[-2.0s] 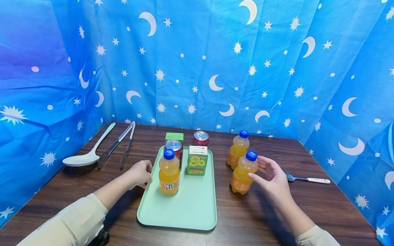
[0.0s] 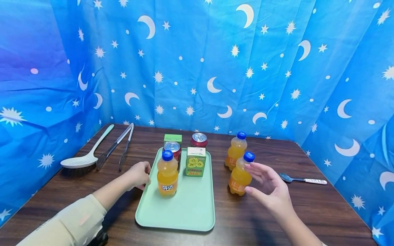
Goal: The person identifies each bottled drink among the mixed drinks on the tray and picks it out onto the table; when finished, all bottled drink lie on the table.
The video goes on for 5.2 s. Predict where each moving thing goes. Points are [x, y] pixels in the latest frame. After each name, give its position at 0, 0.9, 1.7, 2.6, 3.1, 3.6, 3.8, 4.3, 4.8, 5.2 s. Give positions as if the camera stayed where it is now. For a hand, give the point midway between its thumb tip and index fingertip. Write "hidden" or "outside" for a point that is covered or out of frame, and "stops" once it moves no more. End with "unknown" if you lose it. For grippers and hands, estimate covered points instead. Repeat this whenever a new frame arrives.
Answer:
right hand: [251, 175] [230, 177] [217, 177] [207, 175] [203, 174] [198, 173] [197, 172] [192, 169] [184, 168] [180, 167]

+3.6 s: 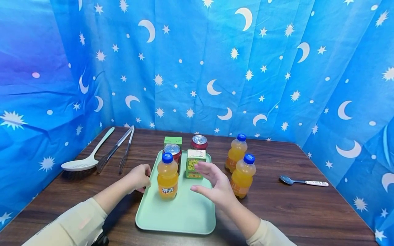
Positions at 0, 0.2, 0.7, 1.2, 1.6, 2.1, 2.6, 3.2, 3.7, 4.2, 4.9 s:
orange soda bottle with blue cap: [168, 178] [168, 178] [168, 178] [168, 178] [168, 178] [168, 178] [168, 178] [168, 177] [168, 178] [170, 181] [175, 185]
right hand: [198, 175] [197, 174] [191, 171] [184, 170] [180, 169] [174, 169] [171, 167] [168, 167] [169, 167] [171, 169] [177, 173]

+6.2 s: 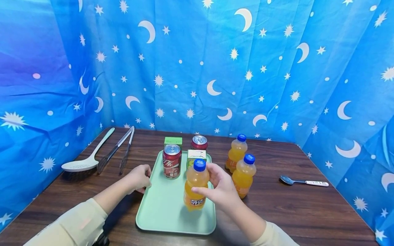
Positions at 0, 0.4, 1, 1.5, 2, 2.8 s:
orange soda bottle with blue cap: [197, 187] [206, 187] [218, 189] [227, 191] [239, 195] [248, 205]
right hand: [199, 176] [208, 177] [220, 178] [230, 180] [243, 183] [252, 191]

